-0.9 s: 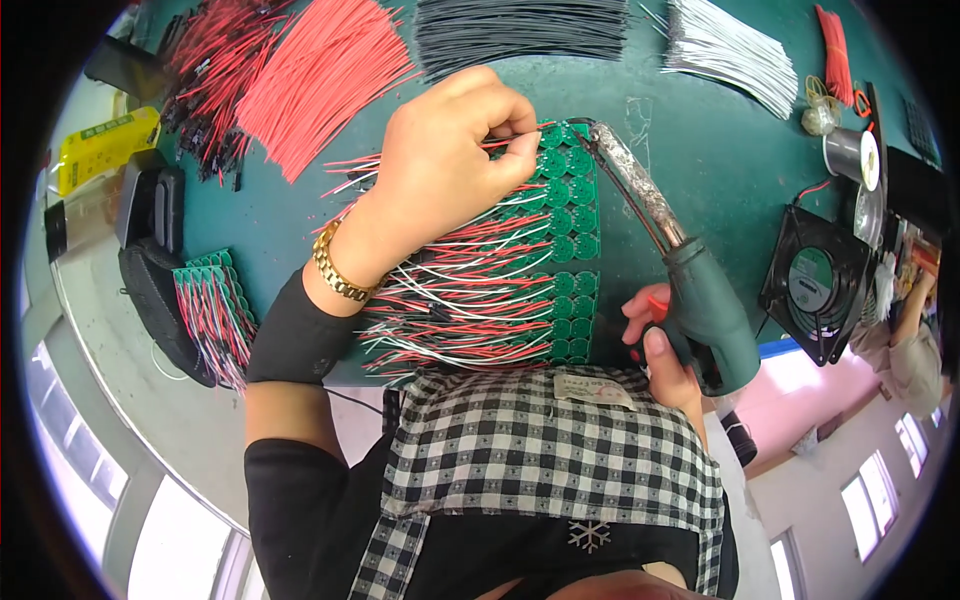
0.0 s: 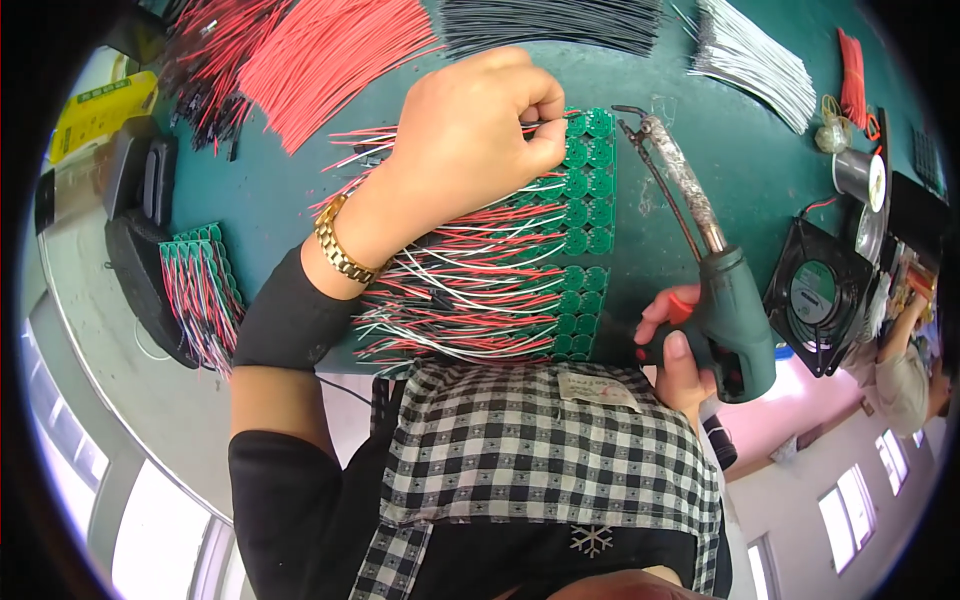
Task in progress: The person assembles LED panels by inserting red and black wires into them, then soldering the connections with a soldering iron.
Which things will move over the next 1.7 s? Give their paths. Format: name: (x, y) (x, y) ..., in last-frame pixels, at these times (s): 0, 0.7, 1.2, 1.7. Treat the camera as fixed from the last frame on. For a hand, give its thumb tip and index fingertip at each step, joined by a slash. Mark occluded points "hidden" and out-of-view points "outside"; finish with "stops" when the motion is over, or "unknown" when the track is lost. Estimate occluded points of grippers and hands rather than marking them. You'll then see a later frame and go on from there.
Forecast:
green soldering gun: (726, 297) (713, 278) (741, 288) (755, 271)
right hand: (660, 336)/(673, 287) (656, 325)/(667, 294) (685, 336)/(696, 279) (726, 328)/(706, 275)

